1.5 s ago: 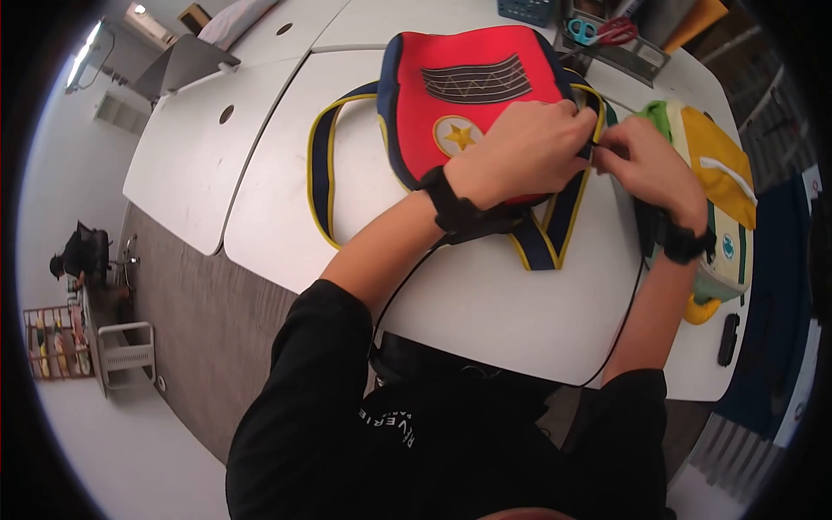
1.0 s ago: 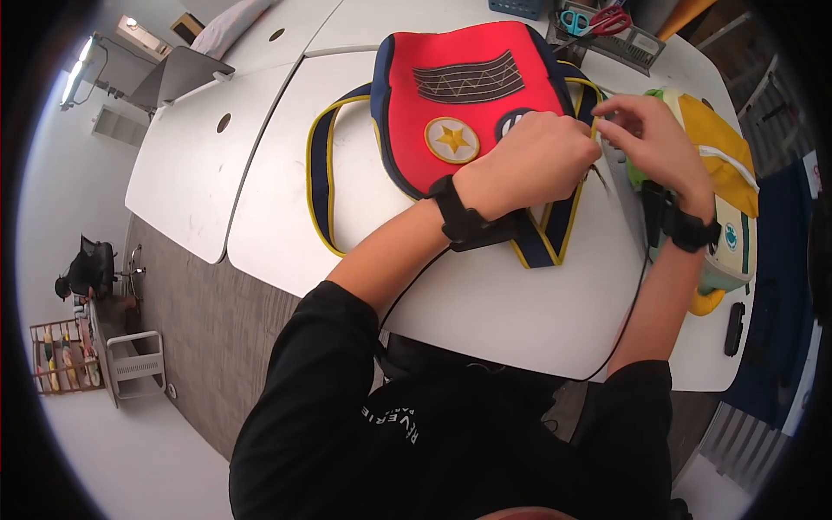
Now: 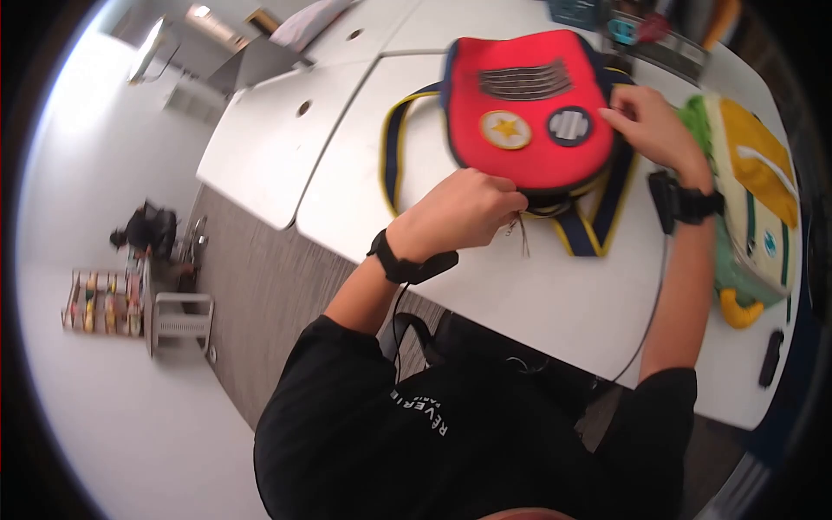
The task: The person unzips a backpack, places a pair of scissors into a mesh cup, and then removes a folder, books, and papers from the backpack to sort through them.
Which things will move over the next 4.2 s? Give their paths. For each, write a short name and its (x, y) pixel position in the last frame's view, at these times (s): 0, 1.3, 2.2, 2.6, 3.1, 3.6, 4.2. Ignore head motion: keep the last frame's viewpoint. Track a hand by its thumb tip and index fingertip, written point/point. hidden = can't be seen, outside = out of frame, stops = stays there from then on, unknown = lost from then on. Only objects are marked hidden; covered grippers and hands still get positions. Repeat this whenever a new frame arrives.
red and navy backpack: (526, 114) (535, 160) (513, 121) (515, 121) (531, 128) (544, 91) (559, 116)
left hand: (507, 216)/(517, 207) (423, 141)/(430, 134) (428, 95)/(427, 92) (444, 142)/(442, 115) (437, 61)/(426, 67) (440, 41)/(429, 45) (440, 91)/(435, 83)
right hand: (604, 112)/(627, 120) (596, 115)/(616, 127) (596, 112)/(613, 121) (602, 107)/(620, 117) (631, 102)/(624, 107) (616, 81)/(601, 46) (650, 81)/(643, 86)

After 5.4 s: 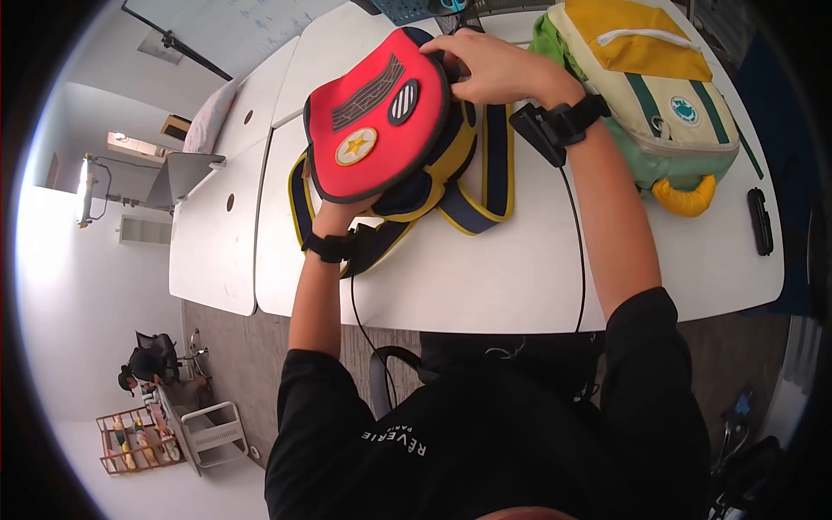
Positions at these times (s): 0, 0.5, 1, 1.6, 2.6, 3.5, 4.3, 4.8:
red and navy backpack: (386, 122) (366, 126) (329, 149) (319, 158) (314, 168) (283, 179) (325, 160) (332, 151)
teal plastic pencil case: hidden hidden hidden hidden hidden (303, 167) (536, 172) (540, 175)
green and yellow backpack: (643, 101) (643, 101) (643, 101) (643, 101) (627, 85) (633, 88) stops
left hand: (393, 172)/(386, 137) (357, 177)/(352, 147) (321, 199)/(312, 179) (334, 212)/(326, 200) (360, 243)/(352, 223) (268, 197)/(246, 172) (292, 185)/(312, 170) (303, 184)/(323, 174)
right hand: (461, 83)/(427, 47) (403, 141)/(395, 116) (377, 168)/(355, 136) (383, 109)/(394, 101) (592, 207)/(595, 216) (312, 187)/(306, 137) (591, 213)/(581, 175) (565, 230)/(572, 187)

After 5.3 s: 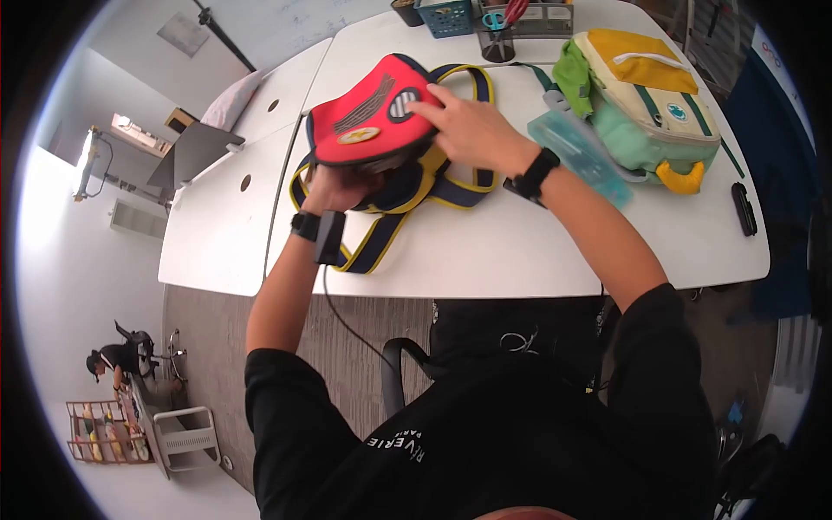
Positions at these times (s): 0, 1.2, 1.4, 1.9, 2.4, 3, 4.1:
red and navy backpack: (377, 130) (350, 146) (347, 152) (339, 155) (338, 159) (302, 147) (302, 147)
translucent document folder: hidden (325, 112) (321, 130) (341, 219) (364, 297) (356, 266) (475, 144)
blue picture book: hidden hidden hidden (443, 171) (488, 317) (346, 228) (412, 152)
thick cream-colored book: hidden (332, 120) (328, 141) (351, 252) hidden hidden hidden
left hand: (351, 132)/(376, 129) (291, 132)/(314, 121) (290, 157)/(311, 142) (295, 240)/(321, 227) (338, 367)/(351, 329) (353, 324)/(363, 297) (433, 210)/(435, 199)
right hand: (446, 133)/(424, 104) (379, 74)/(375, 64) (373, 91)/(379, 82) (386, 110)/(393, 128) (373, 116)/(379, 120) (342, 82)/(354, 83) (516, 164)/(515, 127)

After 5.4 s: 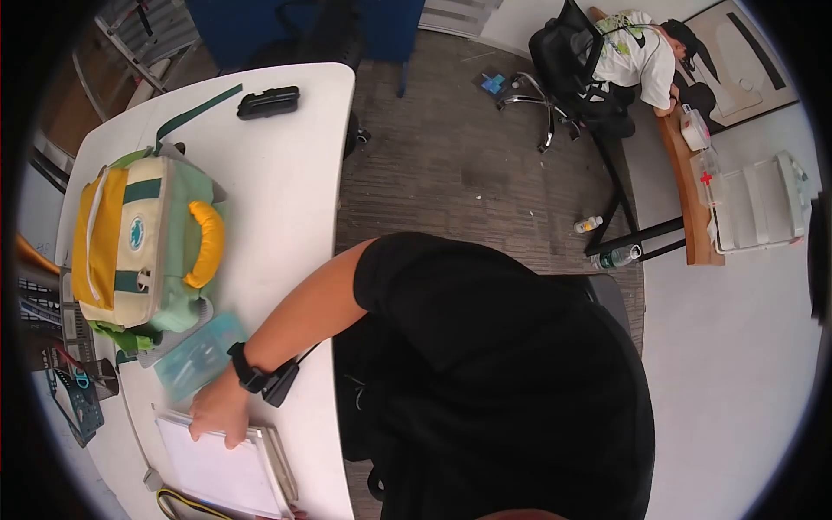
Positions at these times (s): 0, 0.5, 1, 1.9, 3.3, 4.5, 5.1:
translucent document folder: (218, 465) (231, 470) (238, 489) (206, 490) (205, 515) (152, 354) (229, 484)
left hand: (287, 514)/(264, 503) (283, 502)/(290, 505) (296, 508)/(281, 517) (288, 485)/(254, 511) outside/(259, 518) (311, 491)/(305, 480) outside/(261, 510)
right hand: (232, 445)/(197, 436) (226, 438)/(209, 435) (245, 441)/(216, 443) (180, 448)/(168, 447) (166, 455)/(149, 454) (157, 393)/(181, 433) (169, 420)/(175, 418)

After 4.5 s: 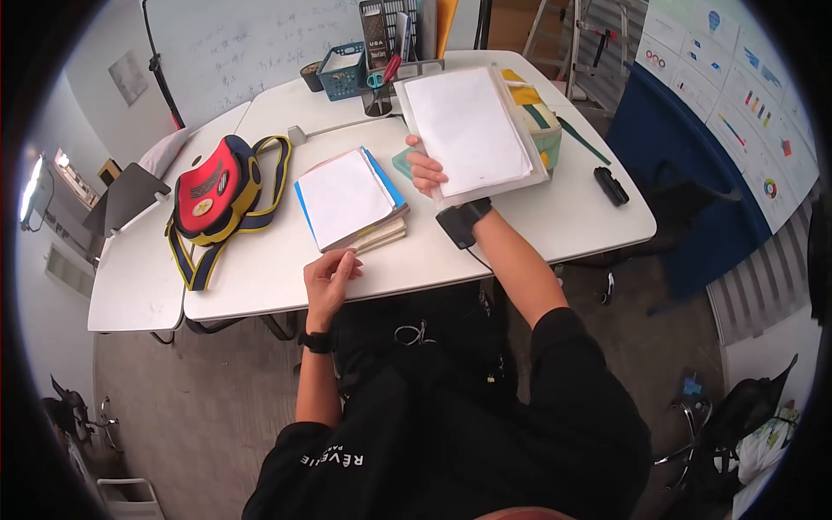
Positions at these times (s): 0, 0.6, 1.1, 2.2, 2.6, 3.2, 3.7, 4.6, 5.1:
translucent document folder: (471, 130) (358, 181) (330, 177) (382, 120) (362, 131) (391, 129) (394, 131) (383, 131) (352, 104)
stack of white papers: (345, 195) hidden hidden (258, 174) (202, 219) (314, 166) (327, 154) (387, 132) (361, 96)
blue picture book: (370, 169) (370, 169) (370, 169) (370, 169) (370, 169) (370, 169) (370, 169) (344, 202) (341, 186)
left hand: (349, 255)/(356, 253) (332, 226)/(334, 203) (303, 225)/(296, 209) (260, 225)/(261, 222) (257, 240)/(267, 230) (307, 210)/(303, 208) (321, 199)/(308, 195) (324, 231)/(310, 231) (312, 222)/(300, 214)
right hand: (438, 133)/(416, 144) (404, 143)/(401, 151) (379, 175)/(372, 172) (423, 124)/(417, 121) (411, 132)/(402, 126) (402, 145)/(391, 142) (396, 145)/(387, 144) (420, 122)/(419, 113) (392, 99)/(393, 89)

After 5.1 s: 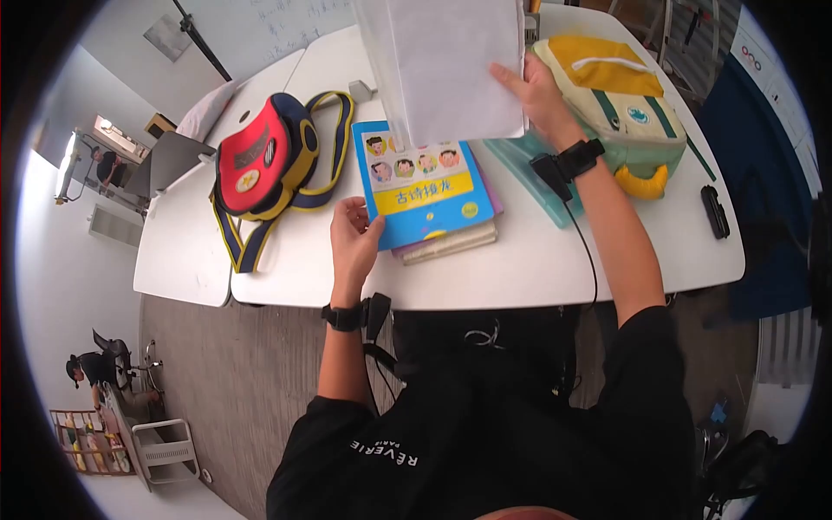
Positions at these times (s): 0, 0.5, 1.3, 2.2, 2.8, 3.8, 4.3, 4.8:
translucent document folder: (435, 68) (397, 58) (322, 108) (314, 113) (408, 119) (442, 89) (435, 91) (441, 97)
stack of white papers: (458, 68) (444, 66) (459, 65) (452, 71) (418, 111) (446, 79) (440, 84) (441, 86)
blue picture book: (421, 179) (411, 178) (370, 187) (370, 187) (370, 187) (375, 183) (280, 136) (299, 125)
left hand: (381, 214)/(366, 202) (361, 207)/(353, 192) (324, 167)/(322, 156) (305, 163)/(304, 151) (385, 156)/(383, 142) (350, 204)/(343, 208) (292, 192)/(278, 189) (286, 189)/(278, 186)
right hand: (493, 67)/(491, 52) (491, 67)/(480, 49) (496, 58)/(486, 56) (490, 55)/(479, 47) (456, 89)/(454, 79) (479, 66)/(474, 55) (471, 70)/(467, 59) (469, 76)/(464, 63)

